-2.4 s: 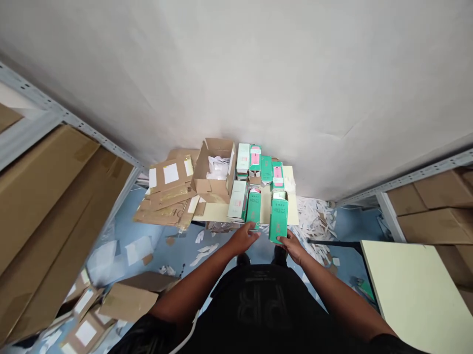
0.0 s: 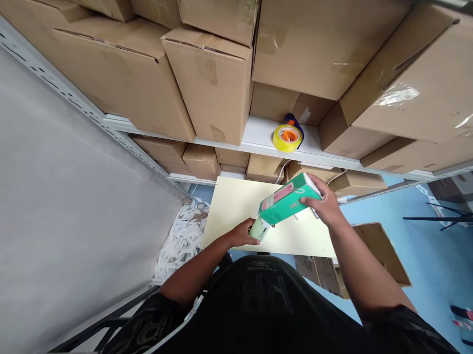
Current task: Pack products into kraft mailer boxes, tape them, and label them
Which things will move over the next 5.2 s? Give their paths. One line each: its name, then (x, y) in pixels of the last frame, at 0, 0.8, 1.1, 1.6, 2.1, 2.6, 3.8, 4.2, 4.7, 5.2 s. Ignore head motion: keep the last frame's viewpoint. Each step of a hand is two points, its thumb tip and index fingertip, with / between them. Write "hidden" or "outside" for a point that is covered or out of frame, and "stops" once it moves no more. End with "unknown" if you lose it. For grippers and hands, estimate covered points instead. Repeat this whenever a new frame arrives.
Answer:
green product box: (288, 200) (291, 210) (297, 210) stops
mint green bottle: hidden (253, 219) (250, 223) (253, 224) (255, 216) (261, 210) stops
right hand: (302, 198)/(307, 176) (294, 231)/(299, 229) (269, 238)/(273, 220) (255, 231)/(253, 216) (252, 224)/(253, 213) (268, 200)/(262, 197) (270, 198)/(265, 193) (270, 200)/(264, 196) (263, 202)/(264, 195) (263, 200)/(266, 194)

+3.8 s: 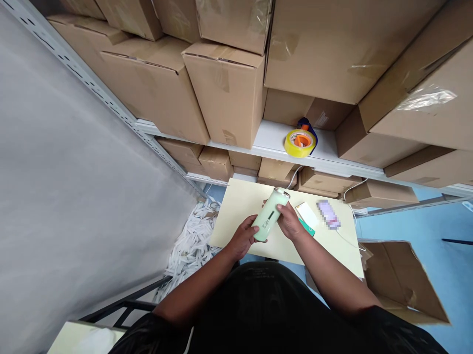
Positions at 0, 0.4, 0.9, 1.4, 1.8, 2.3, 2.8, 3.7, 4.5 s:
green product box: (306, 226) (306, 226) (306, 226) (306, 226) (306, 226) (306, 226) (306, 226) (305, 200) (289, 221)
mint green bottle: (270, 214) (268, 217) (265, 215) (267, 215) (267, 219) (276, 218) (317, 233) (332, 216) (290, 228)
left hand: (259, 227)/(261, 219) (259, 228)/(264, 221) (258, 226)/(260, 218) (265, 229)/(262, 218) (257, 221)/(271, 223) (269, 224)/(275, 222) (274, 209)/(271, 218) (277, 221)/(281, 222) (268, 226)/(275, 224)
right hand: (276, 204)/(272, 197) (276, 205)/(271, 200) (269, 206)/(271, 199) (269, 205)/(274, 199) (278, 202)/(270, 198) (284, 205)/(281, 195) (324, 216)/(319, 211) (356, 209)/(343, 196) (287, 240)/(288, 220)

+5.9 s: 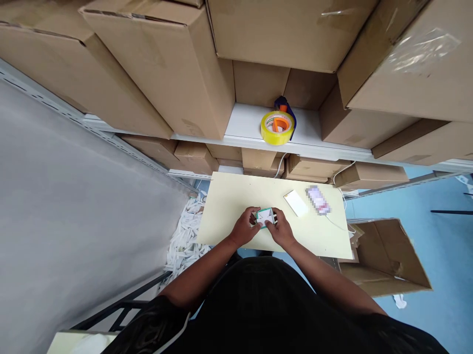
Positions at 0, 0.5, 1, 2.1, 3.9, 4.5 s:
green product box: (265, 217) (259, 218) (233, 181) stops
blue and orange tape dispenser with yellow tape: (278, 124) (278, 124) (278, 124) (290, 177) (291, 234) (291, 234)
left hand: (259, 224)/(259, 209) (261, 224)/(254, 212) (237, 185)/(231, 179) (202, 240)/(206, 234) outside outside

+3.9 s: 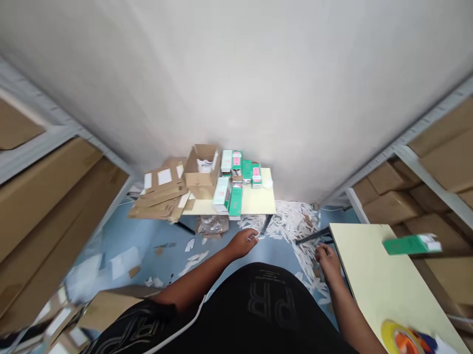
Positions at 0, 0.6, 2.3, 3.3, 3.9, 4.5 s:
kraft mailer box with white labels: (163, 178) (163, 178) (81, 144) (350, 229) (386, 243) (417, 271)
left hand: (257, 240)/(259, 236) (209, 222)/(211, 221) (86, 170)/(87, 165) (291, 231)/(290, 224) (359, 226)/(370, 221) (395, 234)/(386, 228)
right hand: (318, 246)/(317, 245) (255, 205)/(256, 206) (192, 210)/(199, 211) (371, 263)/(370, 252) (397, 275)/(393, 274) (442, 313)/(451, 316)

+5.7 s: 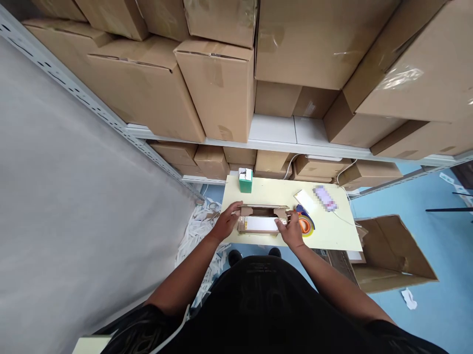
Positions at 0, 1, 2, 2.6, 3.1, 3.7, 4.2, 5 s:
blue and orange tape dispenser with yellow tape: (304, 222) (304, 222) (262, 210) (258, 210) (256, 209) (252, 209) (261, 212) (259, 210)
left hand: (239, 212)/(242, 204) (253, 215)/(256, 216) (250, 207)/(254, 207) (243, 204)/(248, 204) (239, 201)/(247, 204) (238, 207)/(242, 212) (234, 216)/(235, 222) (258, 230)/(255, 201)
right hand: (278, 219)/(285, 212) (309, 220)/(314, 215) (276, 214)/(268, 197) (272, 214)/(264, 197) (268, 211)/(261, 195) (264, 213)/(256, 197) (275, 219)/(265, 201) (271, 217)/(262, 200)

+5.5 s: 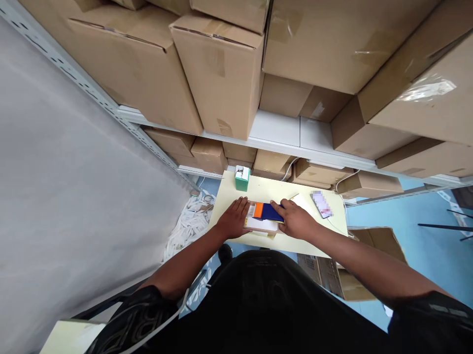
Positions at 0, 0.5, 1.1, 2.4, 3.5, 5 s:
blue and orange tape dispenser with yellow tape: (268, 211) (280, 214) (316, 220) (306, 238) (305, 234) (305, 234)
kraft mailer box with white labels: (259, 220) (266, 220) (266, 217) (266, 218) (267, 234) (263, 221)
left hand: (254, 231)/(251, 202) (260, 231)/(259, 203) (254, 229)/(253, 201) (255, 232)/(255, 202) (245, 230)/(244, 217) (244, 230)/(243, 220)
right hand: (280, 224)/(270, 202) (291, 229)/(281, 204) (324, 232)/(315, 208) (311, 241)/(312, 228) (300, 231)/(291, 230) (280, 231)/(281, 226)

